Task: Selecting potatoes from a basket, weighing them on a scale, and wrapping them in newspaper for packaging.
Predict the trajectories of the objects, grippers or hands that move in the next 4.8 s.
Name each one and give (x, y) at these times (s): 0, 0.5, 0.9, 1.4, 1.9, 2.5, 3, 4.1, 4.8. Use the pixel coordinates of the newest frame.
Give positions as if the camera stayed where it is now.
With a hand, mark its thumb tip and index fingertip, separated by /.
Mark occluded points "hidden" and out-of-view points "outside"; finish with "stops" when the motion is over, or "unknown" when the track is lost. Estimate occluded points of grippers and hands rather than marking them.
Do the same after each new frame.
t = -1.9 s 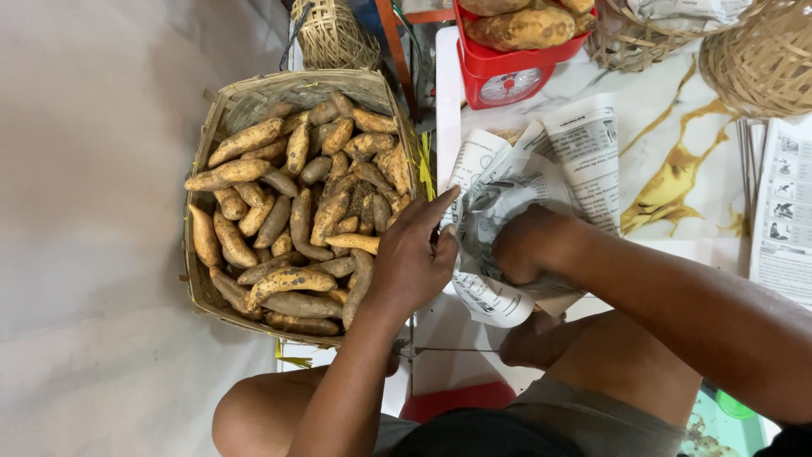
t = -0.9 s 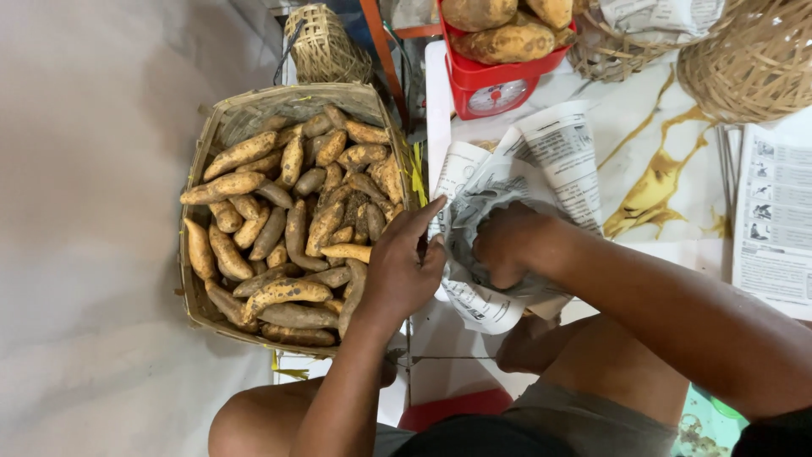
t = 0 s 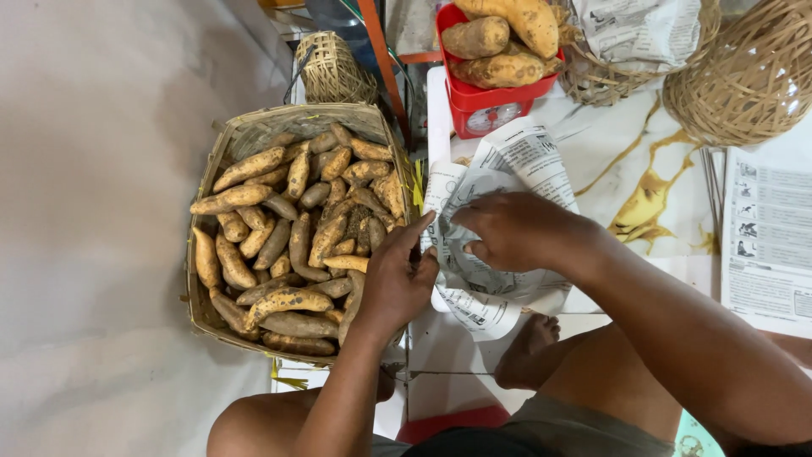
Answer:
curved yellow sweet potato: (520, 15) (503, 1) outside outside (520, 232) (471, 223) (461, 216) (467, 224) (466, 224)
short stubby brown sweet potato: (476, 37) (476, 37) (476, 37) (476, 37) (476, 37) (476, 37) (476, 37) (474, 35) (479, 12)
left hand: (429, 254)/(431, 209) (430, 256)/(426, 215) (427, 257)/(423, 215) (432, 262)/(422, 214) (433, 261)/(427, 216) (432, 266)/(434, 214) (444, 237)/(455, 193) (456, 236)/(464, 206) (456, 237)/(462, 208)
right hand: (470, 243)/(459, 221) (533, 36)/(558, 15) (533, 16)/(553, 44) (625, 0)/(598, 21) (536, 240)/(542, 209) (479, 225)/(481, 204) (475, 225)/(473, 204) (493, 61)/(505, 1) (491, 25)/outside

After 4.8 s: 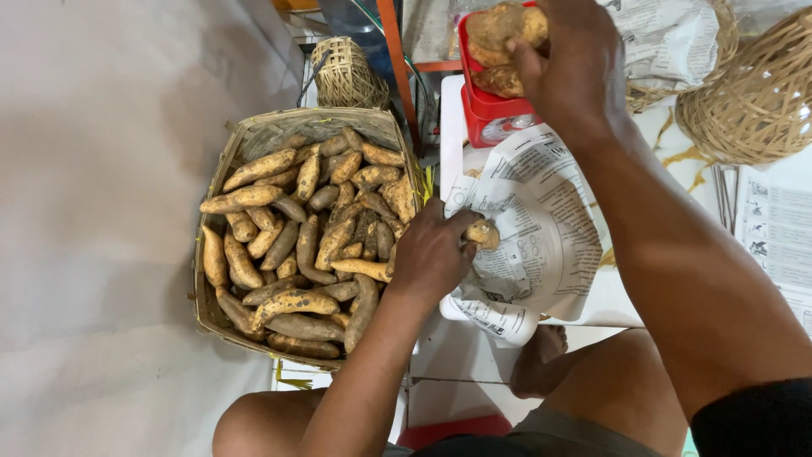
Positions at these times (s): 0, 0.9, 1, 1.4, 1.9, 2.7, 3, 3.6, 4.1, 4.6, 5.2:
curved yellow sweet potato: (481, 234) (483, 231) (483, 230) (484, 228) (486, 224) (489, 226) (490, 225) (488, 226) (490, 225) (490, 223) (491, 218)
short stubby brown sweet potato: (507, 27) (503, 231) (500, 229) hidden hidden (510, 219) stops
tapered mottled sweet potato: (500, 80) (500, 80) (500, 80) (500, 80) (500, 80) (500, 80) (500, 80) (522, 76) (555, 62) (634, 202) (497, 253)
left hand: (471, 246)/(477, 217) (475, 246)/(477, 214) (477, 245)/(477, 216) (475, 238)/(479, 195) (481, 232)/(483, 203) (485, 235)/(488, 204) (482, 234)/(484, 210) (484, 234)/(486, 207) (482, 234)/(481, 210) (483, 234)/(484, 207) (497, 228)/(488, 209)
right hand: (516, 39)/outside (524, 226)/(509, 210) (515, 227)/(504, 210) (511, 228)/(497, 208) (512, 228)/(504, 214) (524, 200)/(519, 174) (578, 23)/(594, 12) (531, 98)/(538, 64) (567, 79)/(579, 54) (674, 215)/(676, 172) (487, 268)/(508, 251)

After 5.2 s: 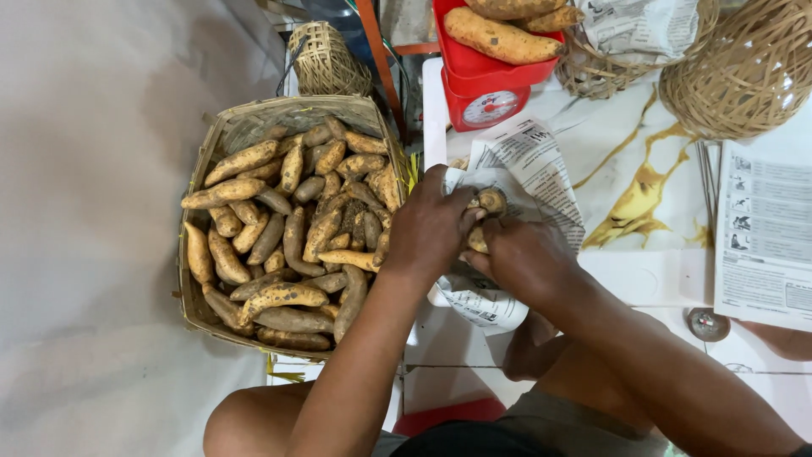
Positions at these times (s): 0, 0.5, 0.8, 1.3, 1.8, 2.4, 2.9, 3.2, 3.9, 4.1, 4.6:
tapered mottled sweet potato: (478, 239) (466, 254) (466, 254) (466, 254) (466, 254) (466, 254) (466, 254) hidden hidden hidden hidden
small brown sweet potato: (551, 19) (551, 19) (551, 19) hidden hidden (515, 243) (487, 242) (492, 239) (493, 232) stops
long brown sweet potato: (514, 6) (514, 6) (514, 6) (514, 6) (514, 6) (514, 6) (514, 6) (514, 6) (514, 6) (533, 16) (527, 96)
left hand: (478, 213)/(469, 194) (476, 212)/(465, 198) (476, 212)/(464, 197) (476, 211)/(465, 194) (474, 211)/(464, 197) (476, 209)/(464, 196) (479, 209)/(466, 196) (480, 227)/(468, 193) stops
right hand: (471, 254)/(491, 236) (471, 261)/(478, 245) (538, 121)/(543, 116) unknown

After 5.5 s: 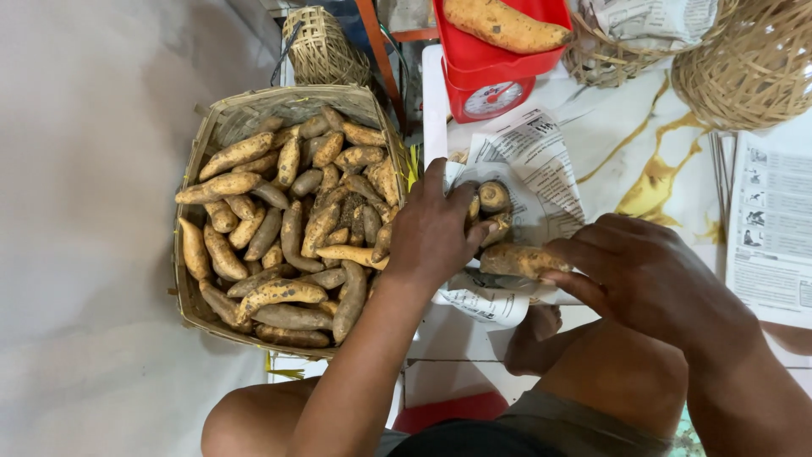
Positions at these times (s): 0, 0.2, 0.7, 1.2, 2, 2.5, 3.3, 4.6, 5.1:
long brown sweet potato: (523, 261) (528, 266) (516, 265) (507, 262) (526, 262) (505, 275) (481, 273) stops
long orange sweet potato: (505, 24) (505, 24) (505, 24) (505, 24) (505, 24) (505, 24) (505, 24) (497, 21) (521, 15)
right hand: (551, 281)/(547, 249) (559, 307)/(555, 267) (540, 289)/(550, 283) (532, 277)/(542, 273) (572, 292)/(561, 263) (567, 319)/(526, 293) (478, 297)/(477, 290) (519, 33)/(541, 5) unknown

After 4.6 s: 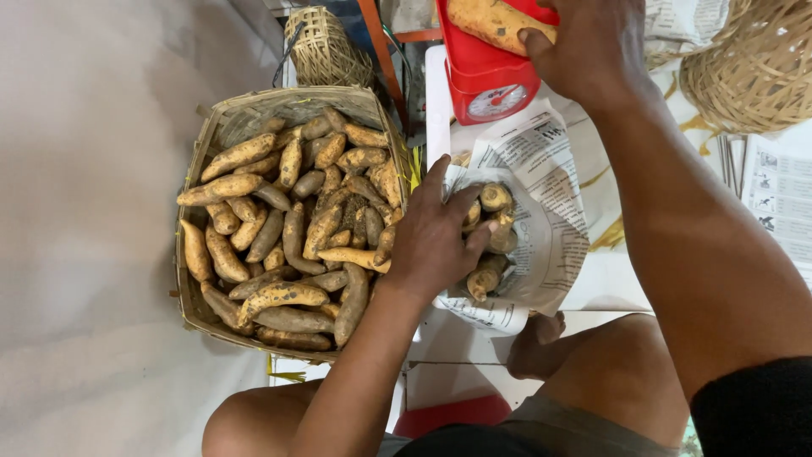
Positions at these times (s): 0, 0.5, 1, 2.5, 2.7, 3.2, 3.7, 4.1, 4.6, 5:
newspaper sheet lining a small basket: (513, 221) (514, 222) (513, 223) (506, 227) (504, 227) (502, 227) (504, 225) (506, 226) (507, 223) (496, 222)
curved yellow sweet potato: (472, 213) (471, 212) (471, 215) hidden hidden hidden hidden hidden (476, 210) (476, 262)
small brown sweet potato: (501, 234) (501, 234) (501, 234) hidden hidden (520, 230) (522, 232) (521, 247) (535, 224) (535, 224)
long orange sweet potato: (502, 24) (525, 20) (569, 11) (494, 230) (493, 231) (491, 243) (493, 240) (496, 242) (515, 254) (515, 254)
left hand: (485, 228)/(479, 184) (487, 228)/(479, 187) (486, 224)/(478, 186) (506, 254)/(491, 213) (496, 251)/(491, 212) (482, 259)/(488, 223) (481, 259)/(482, 222) (489, 259)/(490, 222) (467, 208)/(434, 170) (406, 199)/(404, 188)

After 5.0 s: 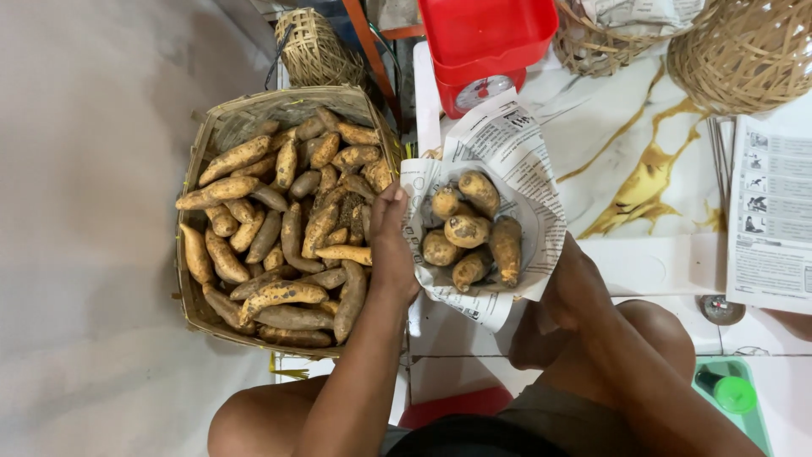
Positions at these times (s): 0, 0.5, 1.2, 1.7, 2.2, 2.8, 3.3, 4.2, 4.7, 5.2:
newspaper sheet lining a small basket: (485, 213) (487, 217) (489, 218) (487, 220) (484, 224) (491, 243) (489, 221) (499, 227) (488, 229) (480, 212)
left hand: (393, 194)/(393, 184) (407, 191)/(410, 169) (422, 215)/(412, 205) (405, 202)/(400, 209) (416, 210)/(409, 203) (426, 211)/(373, 216) (420, 205)/(413, 191) (427, 208)/(421, 184) (427, 226)/(427, 204) (428, 199)/(420, 176)
right hand: (566, 230)/(558, 218) (558, 264)/(538, 236) (565, 207)/(561, 194) (566, 193)/(571, 179) (557, 185)/(560, 176) (558, 170)/(546, 162) (564, 143)/(560, 119) (469, 160)/(488, 109) (465, 147)/(460, 134) (523, 142)/(539, 63)

